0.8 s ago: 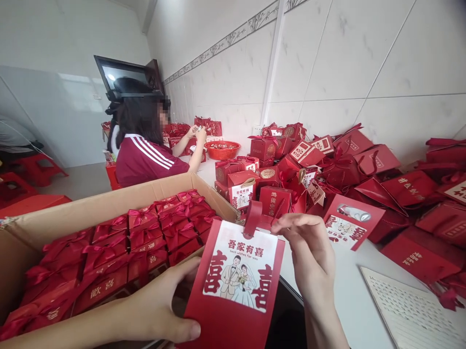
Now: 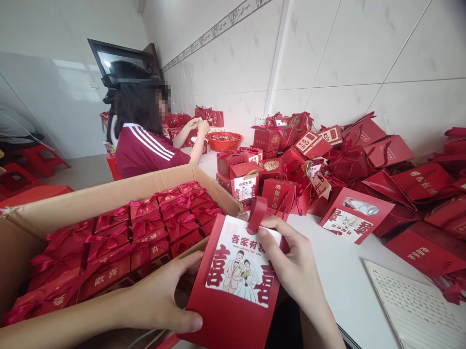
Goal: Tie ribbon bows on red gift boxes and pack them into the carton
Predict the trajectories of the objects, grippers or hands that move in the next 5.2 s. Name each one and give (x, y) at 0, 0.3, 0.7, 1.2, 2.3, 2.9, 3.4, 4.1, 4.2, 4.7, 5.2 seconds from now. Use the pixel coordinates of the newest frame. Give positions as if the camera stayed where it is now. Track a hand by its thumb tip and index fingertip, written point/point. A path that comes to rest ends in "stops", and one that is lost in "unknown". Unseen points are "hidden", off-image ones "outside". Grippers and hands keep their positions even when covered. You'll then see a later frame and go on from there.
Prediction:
red gift box with wedding couple picture and strap handle: (236, 281) (236, 282) (234, 282) (233, 272) (229, 254) (226, 261) (229, 263) (234, 276) (234, 276) (236, 277) (240, 279)
left hand: (204, 326)/(227, 252) (203, 331)/(226, 253) (199, 334)/(229, 259) (203, 316)/(225, 252) (209, 302)/(217, 246) (208, 301)/(217, 247) (203, 302)/(215, 246) (200, 330)/(221, 255) (202, 330)/(223, 256) (200, 341)/(219, 253) outside/(237, 254)
right hand: (258, 229)/(255, 235) (258, 230)/(256, 237) (267, 226)/(254, 235) (292, 219)/(281, 211) (184, 346)/(169, 317) (213, 302)/(216, 246) (288, 239)/(288, 229) (276, 225)/(271, 225) (276, 225)/(271, 225) (277, 225)/(271, 226) (281, 224)/(273, 225)

